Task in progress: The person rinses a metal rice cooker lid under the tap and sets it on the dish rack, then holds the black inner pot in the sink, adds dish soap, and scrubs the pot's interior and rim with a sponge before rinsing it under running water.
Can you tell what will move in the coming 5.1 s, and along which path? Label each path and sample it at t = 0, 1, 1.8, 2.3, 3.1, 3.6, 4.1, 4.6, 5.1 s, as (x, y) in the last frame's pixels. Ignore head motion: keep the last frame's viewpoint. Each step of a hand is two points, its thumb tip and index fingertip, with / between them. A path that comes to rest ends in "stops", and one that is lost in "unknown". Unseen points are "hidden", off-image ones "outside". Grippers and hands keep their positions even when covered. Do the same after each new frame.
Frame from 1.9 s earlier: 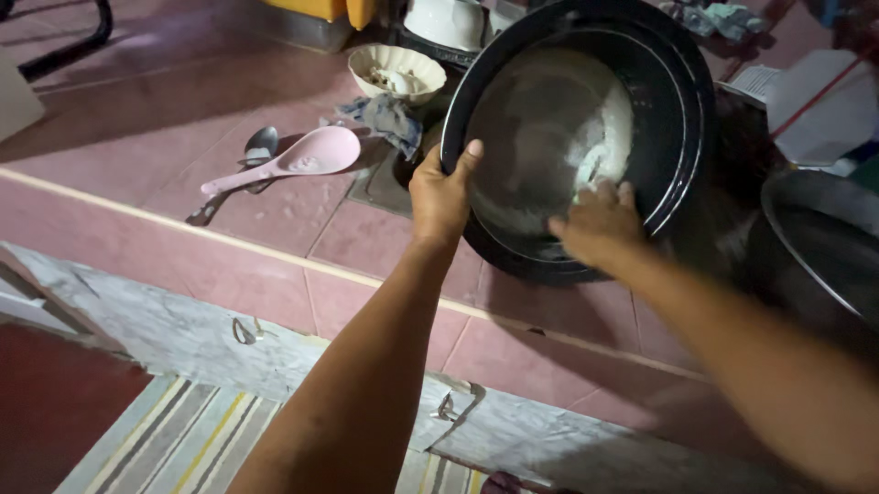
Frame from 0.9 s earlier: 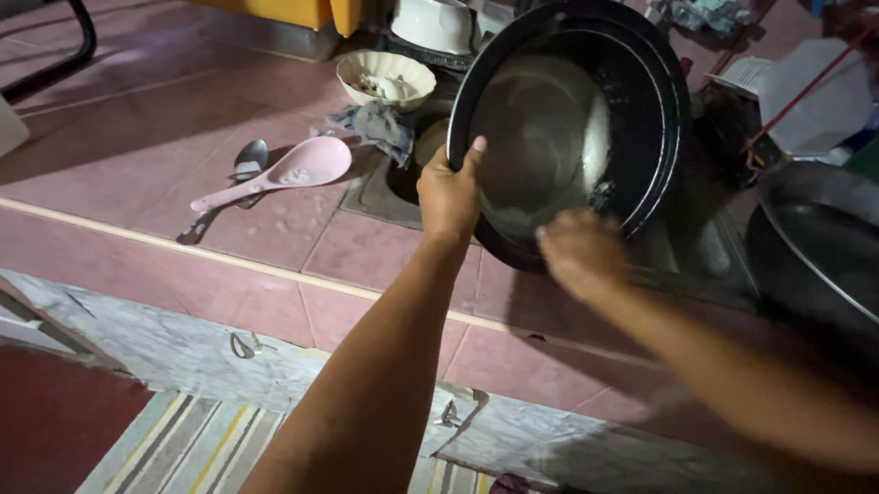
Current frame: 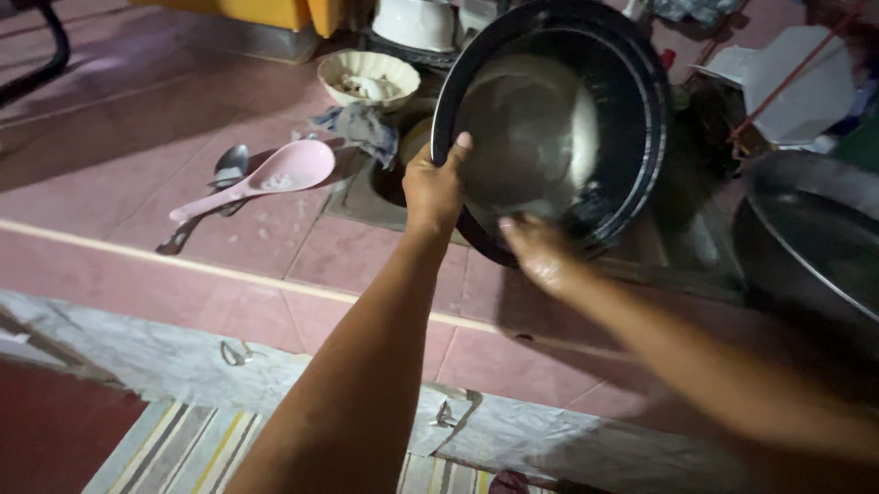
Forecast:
black inner pot with gold exterior: (552, 130) (576, 133) (566, 129) (557, 133) (560, 138) (576, 143) (575, 134) (574, 139) (562, 136)
yellow sponge with dark scouring side: hidden hidden hidden (506, 211) (595, 198) (573, 206) (553, 211) (532, 217) (507, 223)
left hand: (467, 139)/(461, 162) (503, 208)/(484, 201) (473, 142)/(463, 149) (474, 143)/(463, 154) (480, 150)/(472, 169) (472, 163)/(458, 182) (492, 189)/(480, 181) (473, 145)/(462, 154) (461, 142)/(450, 154)
right hand: (506, 224)/(519, 231) (508, 204)/(501, 195) (499, 204)/(494, 201) (499, 212)/(494, 197) (570, 231)/(561, 214) (536, 238)/(543, 233) (535, 225)/(543, 226) (492, 200)/(495, 230) (495, 219)/(514, 238)

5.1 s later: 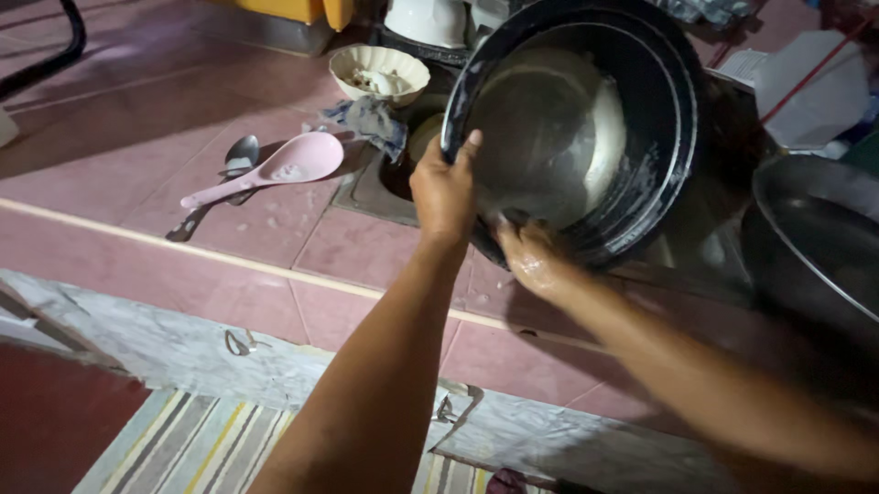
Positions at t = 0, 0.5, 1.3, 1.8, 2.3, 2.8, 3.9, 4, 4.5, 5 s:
black inner pot with gold exterior: (570, 133) (569, 130) (641, 160) (597, 146) (586, 144) (581, 144) (611, 144) (610, 148) (599, 147) (586, 151)
yellow sponge with dark scouring side: (511, 220) (563, 224) (601, 197) (623, 181) (641, 120) (516, 213) (569, 124) (575, 130) (602, 162) (630, 195)
left hand: (469, 135)/(457, 147) (488, 129)/(475, 147) (517, 215)/(503, 213) (491, 123)/(475, 133) (488, 120)/(472, 136) (481, 120)/(465, 140) (487, 136)/(477, 152) (491, 132)/(481, 141) (486, 131)/(475, 150) (450, 111)/(464, 140)
right hand: (499, 215)/(516, 234) (534, 234)/(548, 221) (532, 220)/(525, 215) (570, 227)/(575, 215) (608, 173)/(616, 137) (522, 211)/(514, 200) (575, 148)/(574, 110) (540, 181)/(536, 153) (512, 172)/(515, 165) (643, 193)/(629, 188)

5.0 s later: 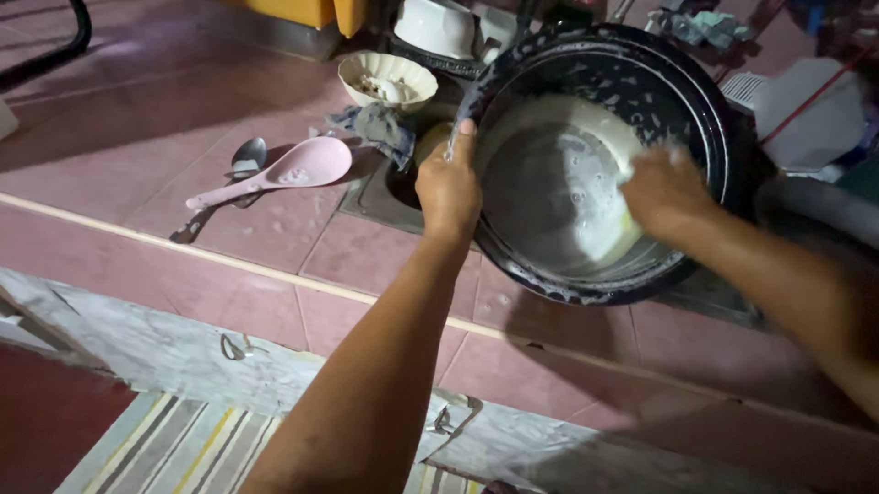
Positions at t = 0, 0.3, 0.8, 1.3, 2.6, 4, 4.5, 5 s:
black inner pot with gold exterior: (595, 165) (599, 163) (622, 169) (625, 168) (590, 193) stops
yellow sponge with dark scouring side: (632, 209) (602, 244) (570, 81) (554, 83) (597, 129) (566, 87) stops
left hand: (464, 122)/(475, 151) (458, 126)/(473, 146) (481, 129)/(496, 157) (510, 128)/(506, 152) (543, 184)/(526, 177) (524, 170)/(494, 148) (520, 174)/(516, 164) (543, 180)/(534, 164)
right hand: (645, 207)/(631, 203) (623, 244)/(596, 218) (556, 87)/(581, 67) (552, 83)/(568, 67) (617, 116)/(591, 120) (587, 61)/(613, 32) (576, 98)/(562, 94) (593, 98)/(589, 103)

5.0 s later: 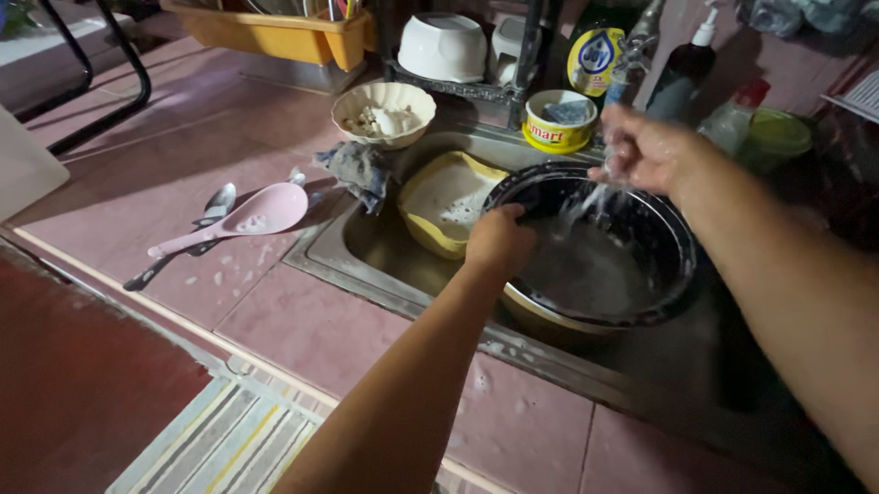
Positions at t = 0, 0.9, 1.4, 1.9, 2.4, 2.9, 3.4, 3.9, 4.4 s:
black inner pot with gold exterior: (593, 252) (620, 249) (637, 251) (621, 232) (606, 231) (580, 226) (582, 221) stops
left hand: (524, 230)/(521, 207) (550, 237)/(531, 208) (608, 175)/(590, 158) (630, 181)/(606, 135) (611, 187)/(598, 128) (601, 192)/(606, 124) (601, 209)/(598, 138) (597, 201)/(588, 134) (606, 198)/(596, 129)
right hand: (609, 117)/(606, 123) (600, 126)/(597, 119) (580, 139)/(584, 127) (579, 127)/(581, 124) (607, 107)/(596, 115) (611, 107)/(596, 114) (616, 108)/(598, 115) (603, 115)/(592, 111) (608, 114)/(598, 113)

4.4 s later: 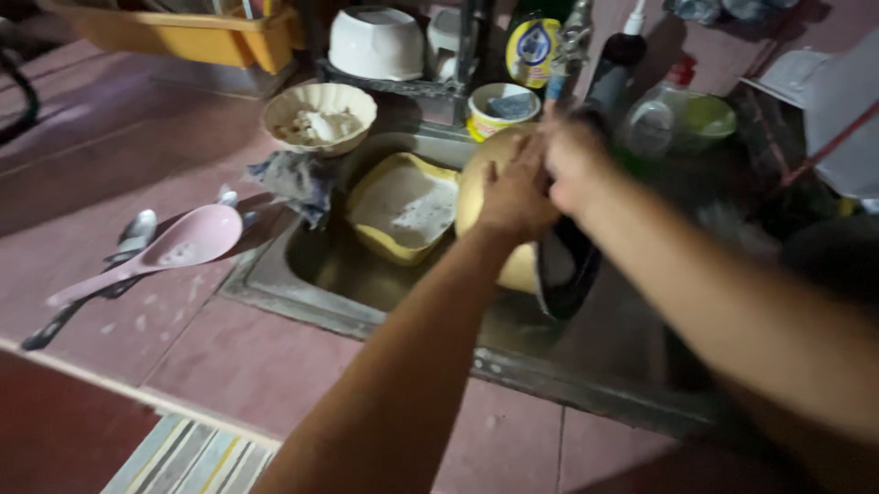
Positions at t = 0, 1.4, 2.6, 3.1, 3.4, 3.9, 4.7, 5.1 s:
black inner pot with gold exterior: (536, 220) (544, 212) (538, 218) (530, 219) (546, 208) (554, 210) (552, 226) (522, 218)
left hand: (562, 201)/(547, 132) (560, 248)/(560, 160) (560, 229)/(561, 144) (551, 210)/(549, 132) (567, 238)/(561, 147) (597, 221)/(591, 131) (558, 169)/(560, 149) (504, 206)/(478, 162)
right hand: (556, 114)/(546, 113) (593, 80)/(570, 82) (579, 107)/(557, 113) (559, 103)/(544, 111) (597, 70)/(582, 77) (615, 80)/(600, 83) (596, 83)/(580, 91) (549, 81)/(515, 128)

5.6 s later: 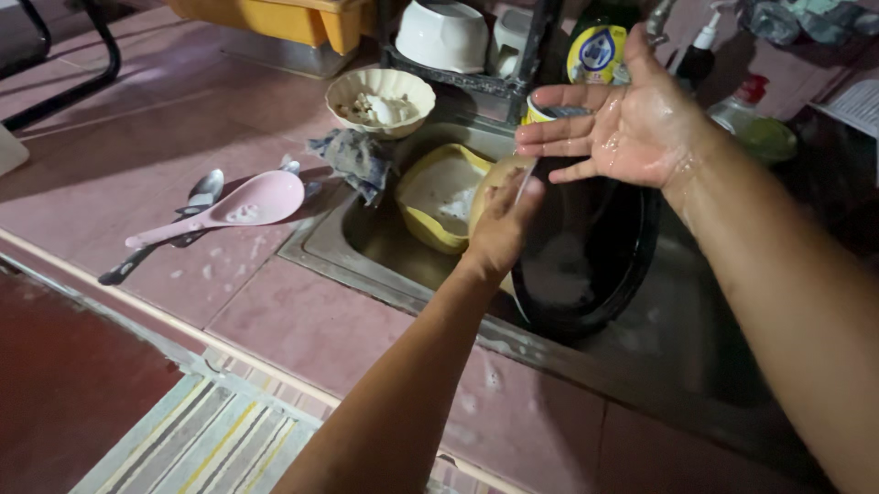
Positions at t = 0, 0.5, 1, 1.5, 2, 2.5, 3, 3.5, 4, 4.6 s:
black inner pot with gold exterior: (570, 231) (578, 229) (586, 217) (593, 210) (597, 227) (587, 198) (597, 217) stops
left hand: (534, 189)/(525, 171) (539, 169)/(536, 160) (572, 162)/(562, 142) (634, 170)/(615, 131) (609, 177)/(609, 138) (640, 228)/(657, 155) (633, 215)/(635, 151) (614, 151)/(604, 122) (655, 160)/(660, 137) (649, 114)/(630, 110)
right hand: (643, 25)/(536, 105) (670, 49)/(587, 85) (651, 89)/(649, 90) (615, 100)/(609, 99) (624, 98)/(616, 94) (685, 103)/(673, 103) (662, 85)/(621, 102) (620, 125)/(613, 117) (656, 127)/(663, 133) (647, 106)/(642, 104)

